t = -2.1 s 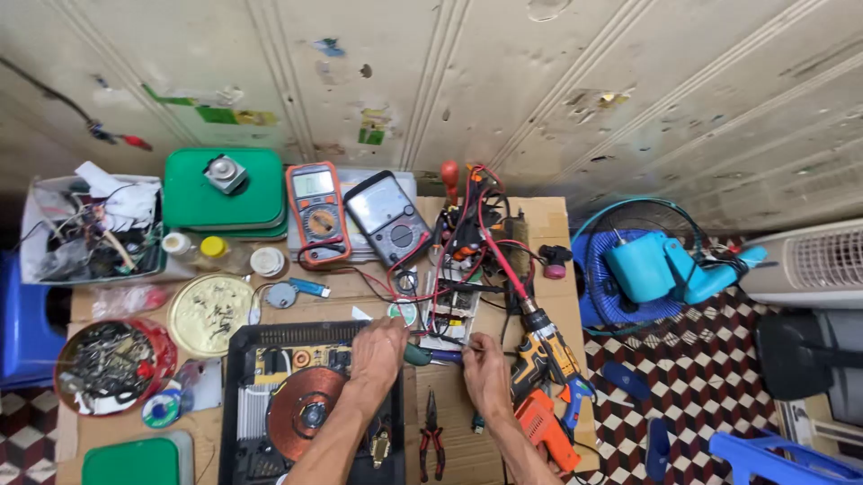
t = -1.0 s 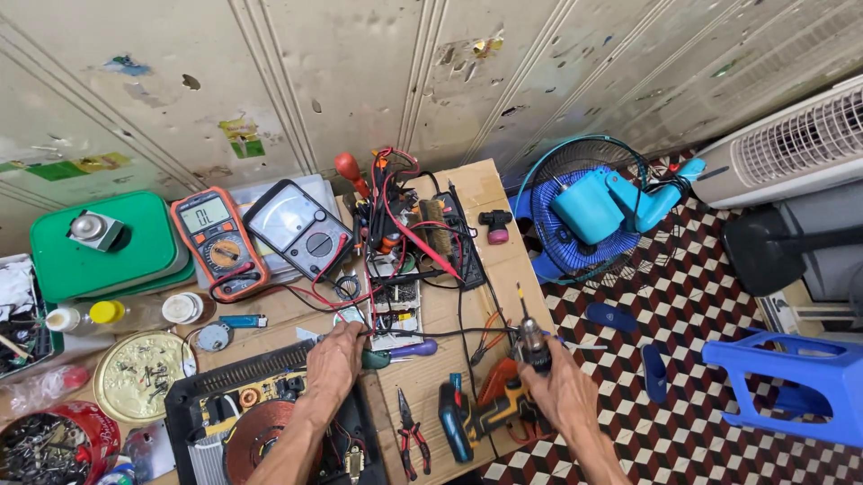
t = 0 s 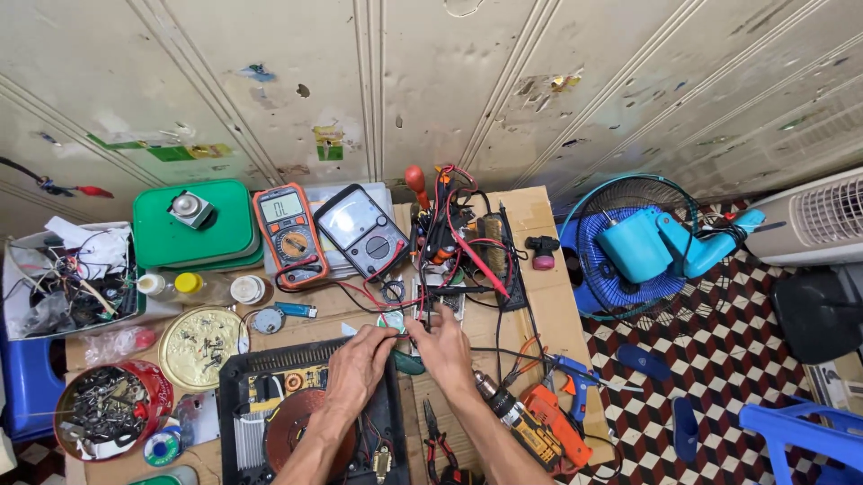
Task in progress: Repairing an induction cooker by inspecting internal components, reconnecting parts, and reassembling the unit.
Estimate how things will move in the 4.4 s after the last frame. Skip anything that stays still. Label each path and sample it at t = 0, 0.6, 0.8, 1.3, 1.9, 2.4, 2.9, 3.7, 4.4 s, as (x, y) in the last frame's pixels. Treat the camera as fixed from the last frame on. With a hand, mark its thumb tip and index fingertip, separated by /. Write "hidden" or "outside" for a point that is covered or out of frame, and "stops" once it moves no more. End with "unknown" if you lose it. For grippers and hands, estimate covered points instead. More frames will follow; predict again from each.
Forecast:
red and black multimeter test leads: (473, 253) (457, 247) (455, 244) (444, 208) (563, 295) (481, 430) (477, 385) (455, 374) (459, 369)
small silver metal tool: hidden hidden hidden (485, 126) (544, 358) (522, 367) (508, 373) (493, 352) (482, 338)
left hand: (392, 341)/(392, 333) (363, 321)/(358, 308) (407, 332)/(411, 308) (393, 314)/(397, 306) (408, 347)/(405, 343) (462, 339)/(486, 320) (456, 357)/(506, 384) (444, 355)/(462, 379) (481, 385)/(482, 376)
right hand: (411, 320)/(435, 307) (433, 300)/(419, 292) (414, 281)/(401, 273) (486, 125)/(463, 117) (674, 290)/(572, 271) (580, 457)/outside (553, 313)/(499, 315) (472, 381)/(468, 364) (478, 352)/(477, 347)

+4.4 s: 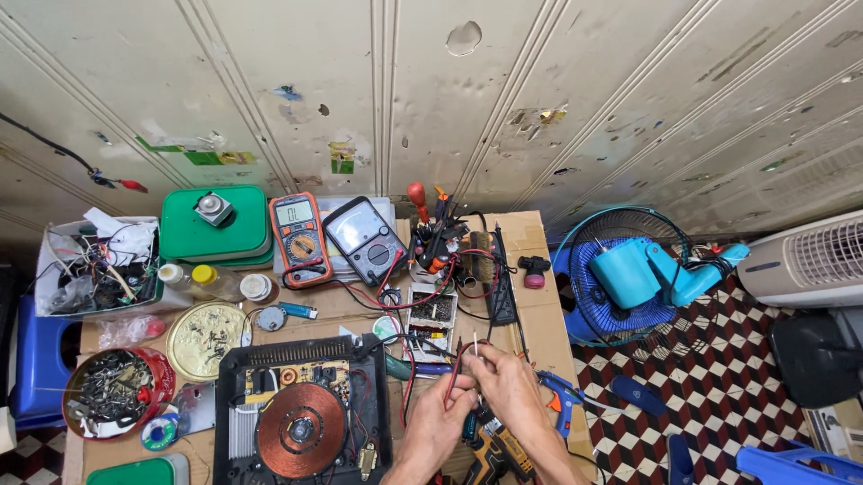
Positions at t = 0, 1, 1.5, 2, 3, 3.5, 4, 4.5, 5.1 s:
red and black multimeter test leads: (452, 377) (418, 391) (419, 394) (387, 400) (353, 408) (373, 402) (440, 370) (421, 321) (420, 104)
black power cord with plug: (438, 349) (438, 349) (438, 349) (438, 349) (510, 364) (571, 362) outside outside outside
small silver metal tool: (476, 348) (480, 282) hidden hidden hidden hidden hidden hidden hidden
left hand: (472, 393)/(474, 385) (423, 389)/(426, 380) (426, 394)/(428, 387) (382, 382)/(402, 388) (317, 379)/(346, 370) (355, 386)/(379, 375) (434, 316)/(448, 325) (404, 316)/(434, 313) (435, 423)/(460, 423)
right hand: (471, 360)/(471, 357) (478, 285)/(483, 271) (482, 310)/(489, 289) (501, 345)/(505, 333) (506, 374)/(501, 354) (504, 328)/(496, 318) (431, 423)/(425, 443) (437, 316)/(432, 286) (435, 42)/(419, 66)

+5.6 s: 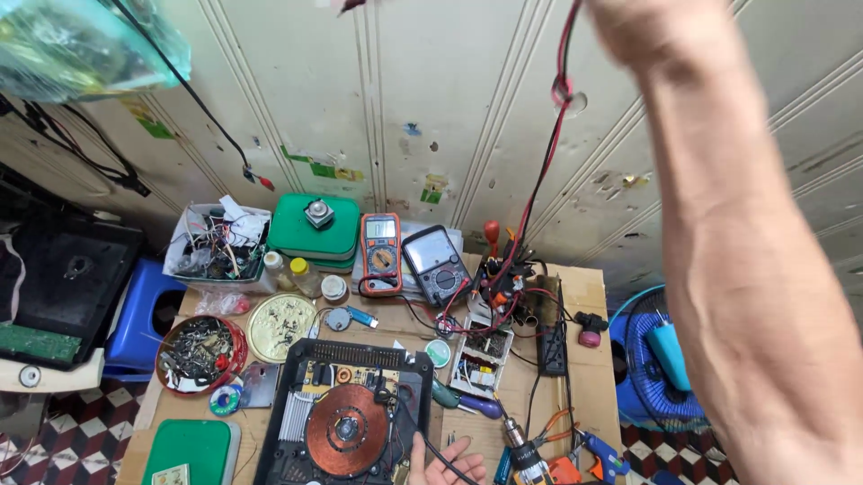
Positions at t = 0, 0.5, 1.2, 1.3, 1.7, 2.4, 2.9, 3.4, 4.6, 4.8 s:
red and black multimeter test leads: (471, 214) (435, 260) stops
black power cord with plug: (452, 467) (481, 422) (817, 443) (797, 405) (676, 390) (664, 396) (631, 418) (655, 393) (559, 360) (553, 354)
left hand: (419, 433)/(467, 443) (461, 406)/(475, 397) (436, 290)/(454, 296) (475, 311)/(487, 322) (645, 392)/(676, 350) outside (606, 405)/(609, 394) (611, 446)/(595, 399) outside outside/(429, 481)

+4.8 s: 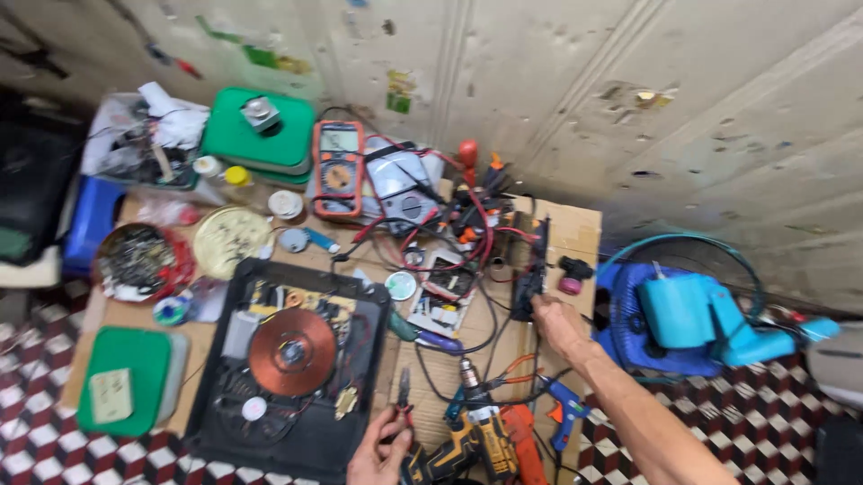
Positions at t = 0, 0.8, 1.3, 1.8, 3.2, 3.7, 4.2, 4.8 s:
black power cord with plug: (529, 303) (534, 305) (531, 306) (535, 308) (517, 331) (492, 342) stops
left hand: (404, 438)/(389, 413) (383, 479)/(377, 461) (401, 464)/(396, 445) (442, 453)/(435, 424) (463, 458)/(456, 431) (307, 460)/(291, 439) (298, 446)/(304, 447) (242, 459)/(220, 416)
right hand: (535, 317)/(536, 307) (538, 315)/(542, 286) (547, 319)/(553, 291) (537, 315)/(540, 300) (530, 355)/(514, 325) (500, 384)/(496, 357) (426, 462)/(432, 433) outside/(262, 454)

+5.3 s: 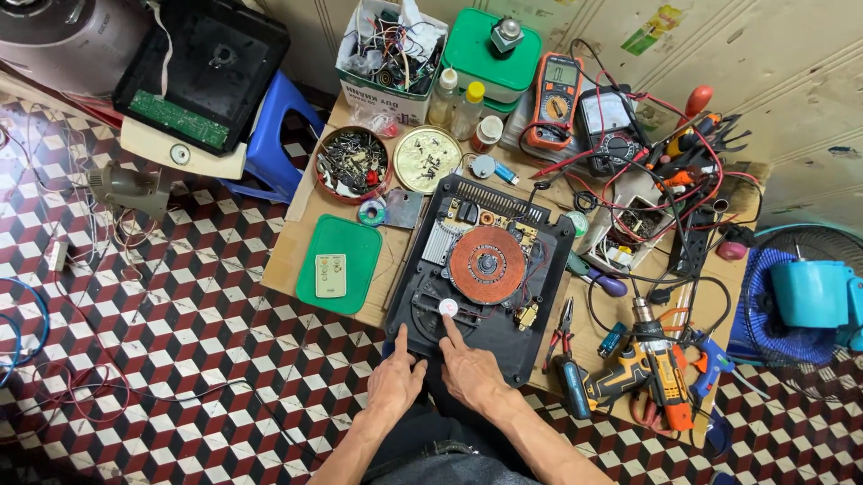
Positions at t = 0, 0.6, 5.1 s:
right hand: (449, 369)/(448, 349) (453, 364)/(449, 343) (224, 253)/(261, 225)

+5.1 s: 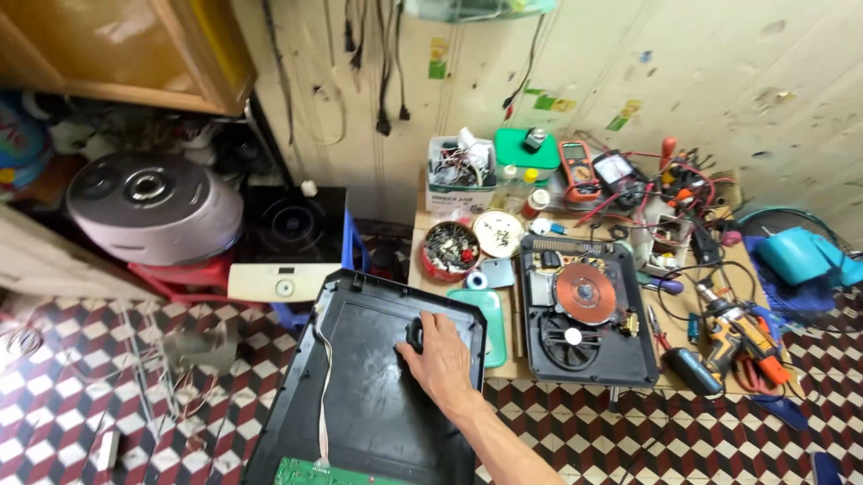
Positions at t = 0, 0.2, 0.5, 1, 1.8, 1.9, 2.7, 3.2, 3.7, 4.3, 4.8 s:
black cooker top cover with flower print: hidden hidden hidden (447, 248) (636, 294) (644, 304) (765, 297) (773, 332) (762, 290) (747, 277) (742, 281)
small black ring-shaped part: (417, 334) (426, 331) (458, 272) hidden hidden hidden hidden hidden hidden hidden hidden
right hand: (400, 344)/(423, 311) (416, 336)/(430, 314) (445, 278)/(458, 259) (401, 221)/(437, 210) (780, 361)/(736, 315) (784, 367)/(737, 326) (811, 327)/(802, 334) outside/(862, 332) (820, 271)/(806, 265) (788, 260)/(775, 257) (795, 266)/(782, 262)

